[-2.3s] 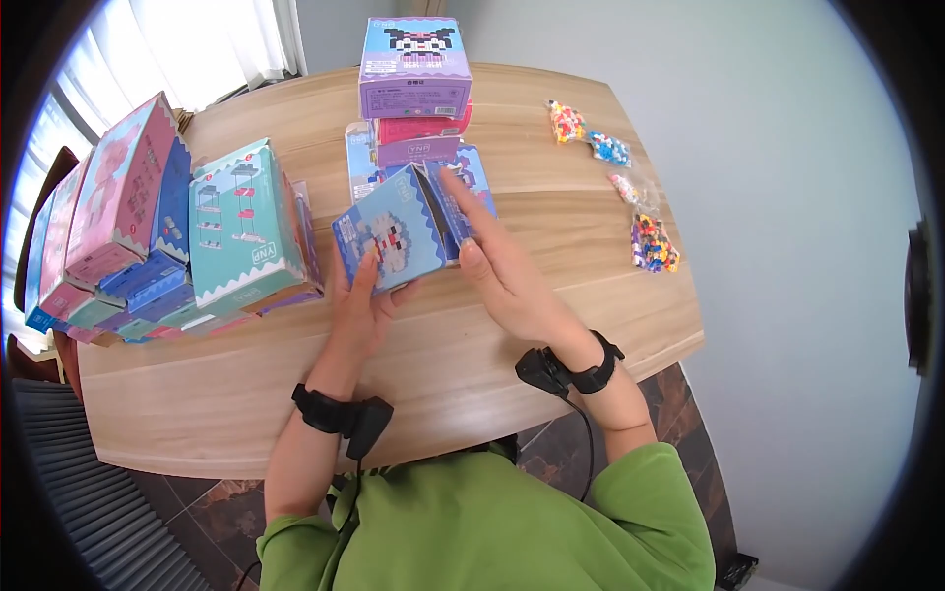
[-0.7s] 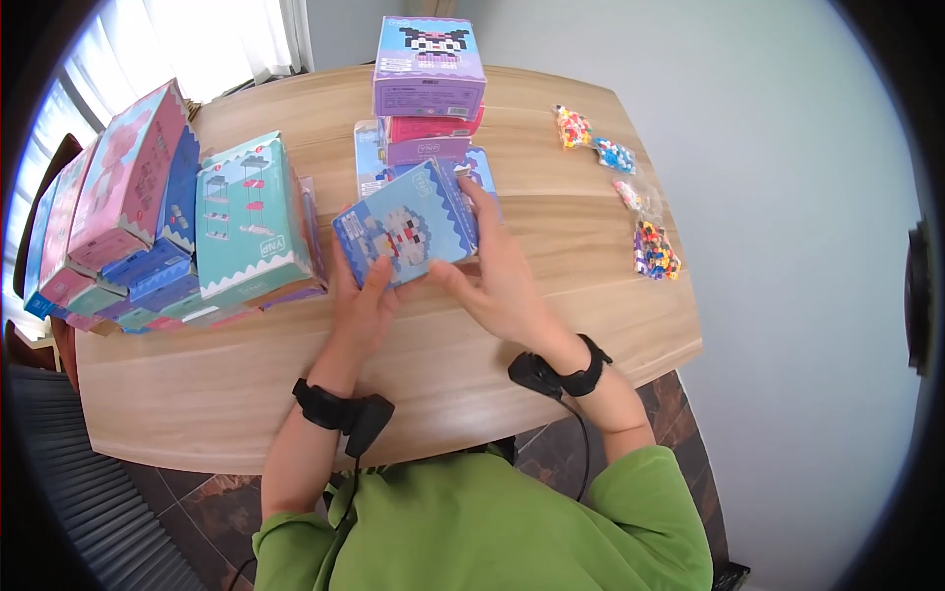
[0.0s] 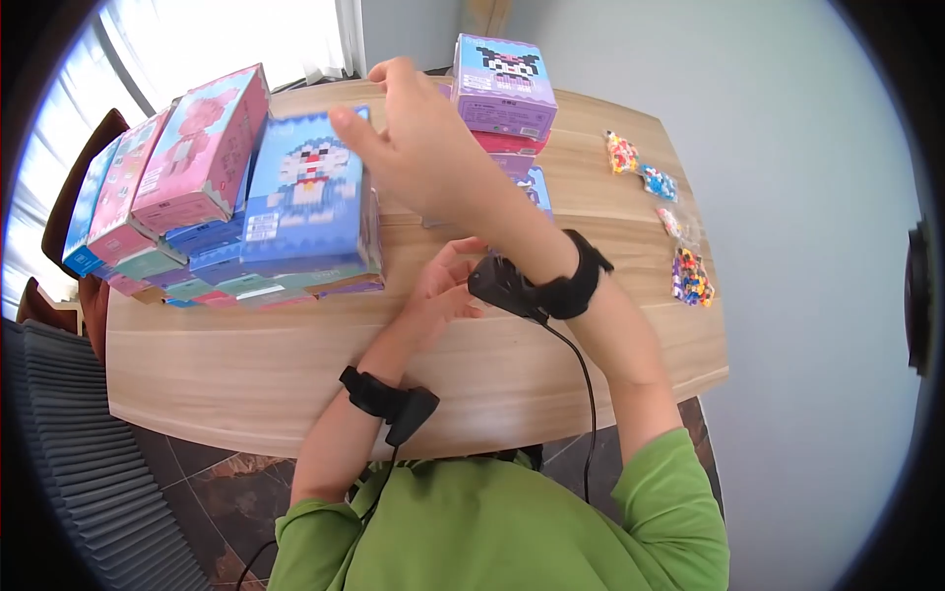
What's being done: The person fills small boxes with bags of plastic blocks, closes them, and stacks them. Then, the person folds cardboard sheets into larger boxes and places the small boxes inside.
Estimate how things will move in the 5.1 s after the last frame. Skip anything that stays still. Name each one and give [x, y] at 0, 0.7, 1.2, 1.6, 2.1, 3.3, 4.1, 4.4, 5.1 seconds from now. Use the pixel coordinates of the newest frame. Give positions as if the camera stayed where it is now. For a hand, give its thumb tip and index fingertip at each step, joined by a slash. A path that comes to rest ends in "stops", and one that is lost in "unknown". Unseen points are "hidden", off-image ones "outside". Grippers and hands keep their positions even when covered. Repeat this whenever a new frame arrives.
blue box with Doraemon picture: [307, 192] [305, 194] [293, 188] [283, 188] [288, 188] [286, 184] [308, 166] stops
purple box with Kuromi picture: [503, 83] [503, 83] [503, 83] [503, 83] [503, 83] [503, 83] [500, 89] [583, 46] [517, 242]
left hand: [481, 283]/[483, 242] [476, 339]/[494, 316] [356, 291]/[330, 217] [342, 275]/[317, 215] [356, 276]/[316, 221] [335, 268]/[309, 207] [322, 269]/[322, 202] [445, 349]/[453, 288] [472, 238]/[459, 216]
right hand: [323, 137]/[381, 81] [315, 148]/[356, 88] [353, 121]/[341, 140] [355, 127]/[352, 148] [364, 132]/[359, 168] [401, 154]/[381, 131] [503, 38]/[514, 47] outside/[616, 1] [588, 272]/[577, 240]

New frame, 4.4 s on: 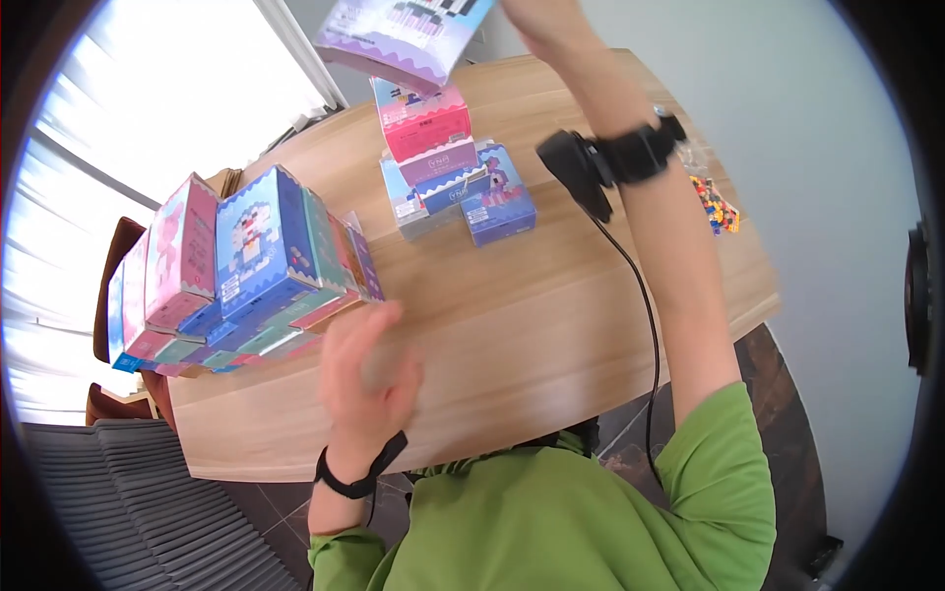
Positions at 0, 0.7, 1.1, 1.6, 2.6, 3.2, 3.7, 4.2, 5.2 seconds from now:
purple box with Kuromi picture: [403, 33] [468, 237] [486, 257] [465, 254] [471, 257] [463, 253] [463, 253] [462, 256] [256, 199]
bag of dark multicolored blocks: [716, 207] [716, 207] [716, 207] [694, 195] [574, 244] hidden hidden hidden hidden
left hand: [418, 361]/[383, 311] [428, 246]/[417, 227] [449, 260]/[451, 238] [430, 257]/[434, 239] [439, 258]/[430, 236] [429, 259]/[432, 238] [427, 260]/[433, 244] [425, 261]/[423, 240] [498, 339]/[504, 282]
right hand: outside [552, 244]/[530, 213] [543, 263]/[536, 196] [692, 216]/[702, 183] [578, 206]/[567, 232] [542, 260]/[532, 247] [512, 243]/[496, 197] [500, 226]/[488, 192] [271, 83]/[272, 121]

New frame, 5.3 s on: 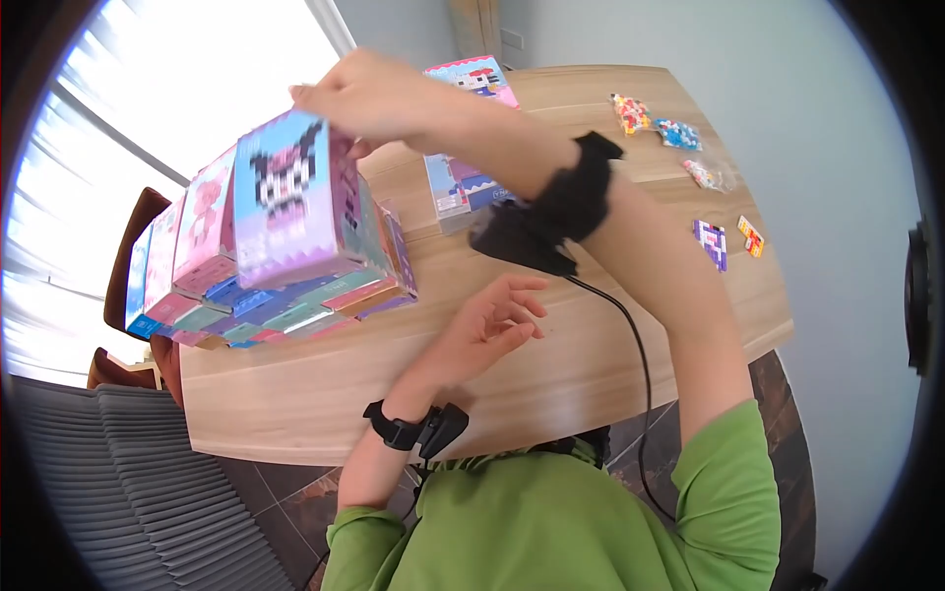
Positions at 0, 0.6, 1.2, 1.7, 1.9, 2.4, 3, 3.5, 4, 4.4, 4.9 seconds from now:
pink Hello Kitty box: [475, 84] [472, 105] [476, 127] [510, 252] [509, 258] [499, 266] [511, 260] [516, 263] [527, 261] [534, 260] [521, 268]
purple and white block plate: [712, 244] [712, 244] [712, 244] [712, 244] [712, 244] [697, 239] [628, 249] [578, 255] hidden hidden hidden
left hand: [532, 333]/[545, 285] [434, 326]/[441, 255] [450, 233]/[447, 188] [459, 247]/[454, 223] [464, 254]/[470, 239] [454, 248]/[485, 244] [477, 249]/[491, 245] [478, 254]/[500, 253] [479, 250]/[503, 244] [481, 254]/[495, 245] [486, 262]/[499, 256]
right hand: [289, 98]/[314, 128] [425, 52]/[463, 49] [496, 52]/[509, 68] [574, 235]/[556, 193] [565, 256]/[565, 196] [686, 264]/[702, 226] [620, 244]/[627, 203] [574, 235]/[567, 217] [603, 214]/[558, 205] [574, 227]/[554, 198] [546, 263]/[554, 197]

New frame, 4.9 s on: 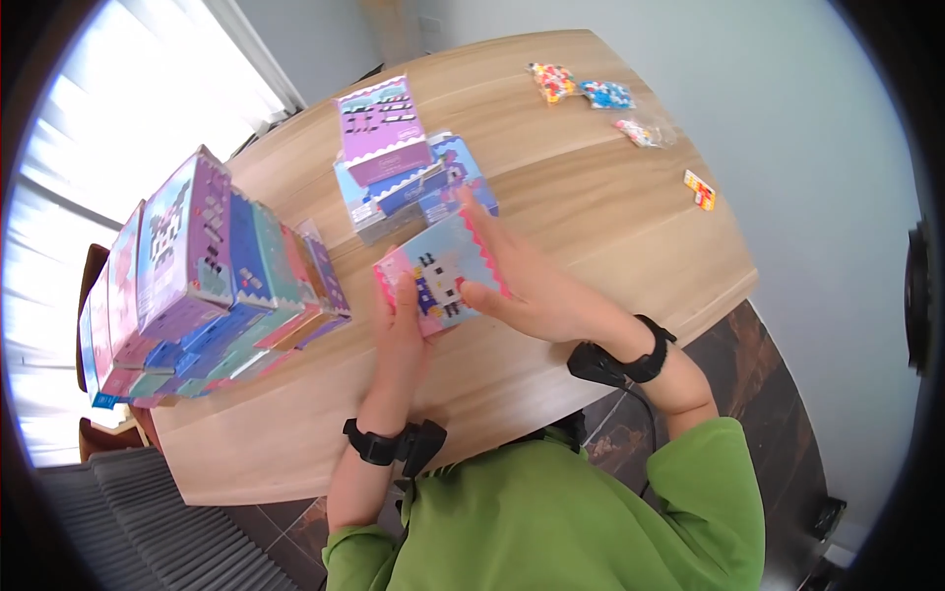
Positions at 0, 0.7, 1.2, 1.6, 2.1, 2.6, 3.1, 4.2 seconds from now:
pink Hello Kitty box: [440, 275] [379, 292] [405, 297] [405, 297] [387, 288] [348, 253] stops
purple box with black bow pictures: [382, 129] [382, 129] [382, 128] [412, 121] [449, 121] [428, 138] [424, 260] [421, 256]
blue box with purple bunny picture: [462, 174] [462, 174] [462, 174] [501, 177] [549, 168] stops
blue box with small bow pictures: [406, 186] [406, 186] [404, 187] [451, 173] [459, 149] stops
light blue box: [362, 208] [362, 208] [358, 197] [453, 196] [422, 162] stops
left hand: [406, 272]/[422, 260] [409, 326]/[351, 278] [351, 174]/[315, 183] [411, 168]/[402, 164] [421, 335]/[413, 248] [467, 296]/[398, 212] [387, 269]/[370, 225] [388, 262]/[394, 247]
right hand: [466, 265]/[464, 190] [466, 193]/[472, 171] [394, 85]/[434, 72] [408, 108]/[424, 96] [425, 106]/[433, 67] [475, 87]/[513, 116] [498, 245]/[478, 184] [688, 179]/[696, 181]

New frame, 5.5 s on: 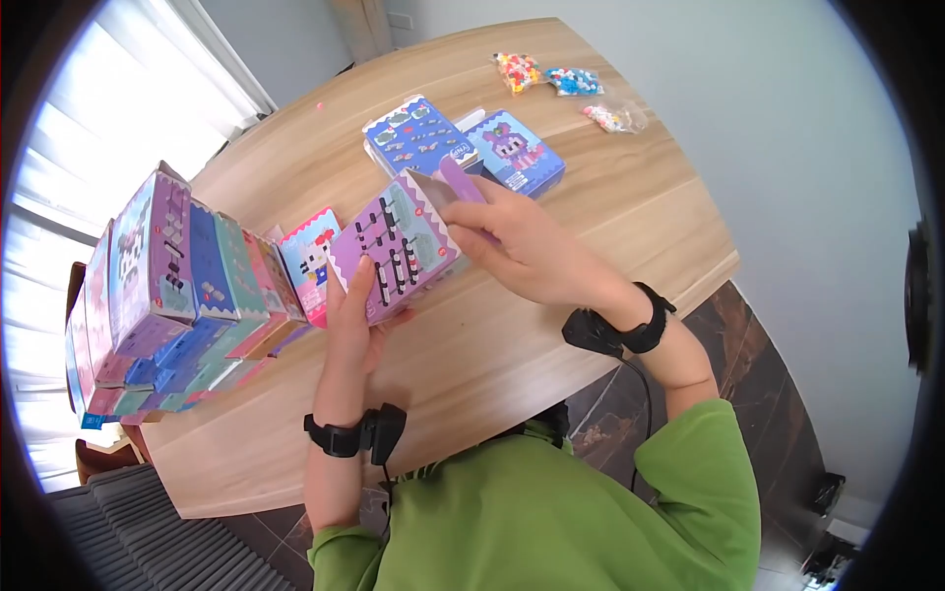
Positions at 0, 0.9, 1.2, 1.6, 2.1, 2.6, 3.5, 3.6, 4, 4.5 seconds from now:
purple box with black bow pictures: [396, 248] [386, 249] [402, 244] [381, 309] [317, 258] [297, 253] [306, 257] stops
blue box with purple bunny picture: [515, 155] [515, 155] [515, 155] [515, 155] [515, 155] [514, 186] [433, 244] [430, 246] [429, 265] [444, 283]
left hand: [364, 259]/[362, 237] [365, 253]/[339, 230] [381, 300]/[359, 258] [399, 373]/[417, 282] [337, 299]/[302, 252] [352, 289]/[346, 233] [415, 251]/[363, 209] [410, 259]/[371, 218] [405, 273]/[385, 228] [416, 287]/[399, 250]
right hand: [454, 238]/[431, 172] [430, 224]/[430, 155] [438, 206]/[420, 175] [393, 226]/[365, 235] [491, 81]/[493, 68] [519, 149]/[537, 138] [543, 222]/[503, 191] [526, 235]/[488, 184] [509, 272]/[480, 183] [579, 98]/[568, 67]

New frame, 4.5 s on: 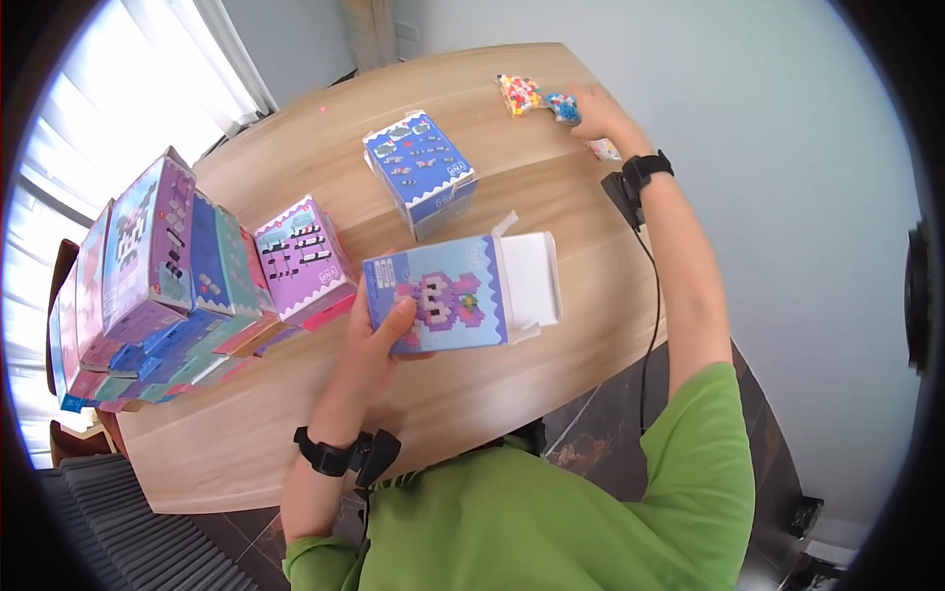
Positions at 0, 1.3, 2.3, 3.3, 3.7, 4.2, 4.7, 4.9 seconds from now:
blue box with purple bunny picture: [437, 295] [428, 275] [426, 278] [435, 279] [430, 280] [422, 276] [357, 237] [293, 247]
bag of blue blocks: [563, 108] [504, 248] hidden hidden hidden hidden hidden hidden
left hand: [407, 298]/[393, 261] [405, 282]/[398, 262] [400, 279]/[396, 258] [397, 284]/[403, 269] [396, 283]/[404, 264] [389, 281]/[400, 263] [452, 394]/[464, 335] [449, 374]/[460, 323]
right hand: [576, 124]/[567, 94] [508, 232]/[501, 235] [498, 214]/[472, 182] [505, 234]/[477, 195] [510, 241]/[508, 205] [479, 243]/[474, 180] [397, 159]/[382, 144] [278, 183]/[280, 184]

